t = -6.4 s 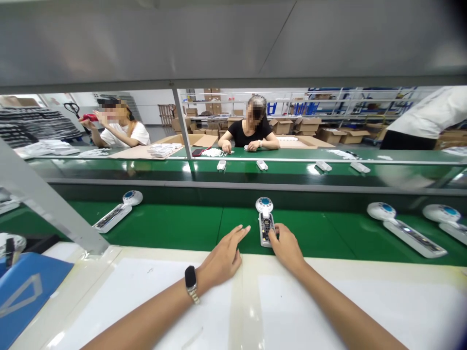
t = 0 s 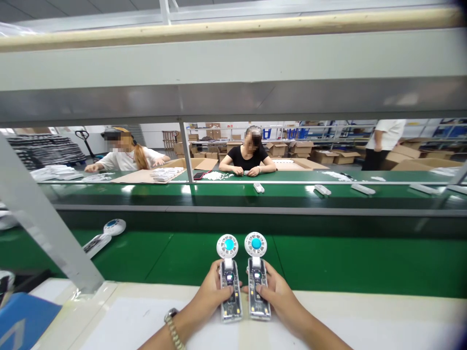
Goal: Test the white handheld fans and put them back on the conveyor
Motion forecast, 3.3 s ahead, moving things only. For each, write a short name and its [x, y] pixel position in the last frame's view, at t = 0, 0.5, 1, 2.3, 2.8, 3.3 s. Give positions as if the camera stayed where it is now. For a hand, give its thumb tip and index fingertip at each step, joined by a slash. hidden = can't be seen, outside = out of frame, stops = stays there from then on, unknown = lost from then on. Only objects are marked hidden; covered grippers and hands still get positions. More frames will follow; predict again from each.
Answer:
white handheld fan: [229, 279] [229, 279] [230, 279] [199, 249] stops
white handheld fan: [258, 277] [257, 277] [258, 278] [274, 244] [260, 244] [260, 244]
left hand: [235, 286]/[229, 263] [236, 286]/[231, 264] [237, 286]/[231, 263] [232, 284]/[236, 260] [258, 317]/[270, 305] [256, 316]/[263, 301]
right hand: [257, 285]/[254, 260] [257, 284]/[254, 260] [256, 285]/[254, 261] [272, 269]/[265, 253] [244, 318]/[241, 336] [248, 326]/[241, 332]

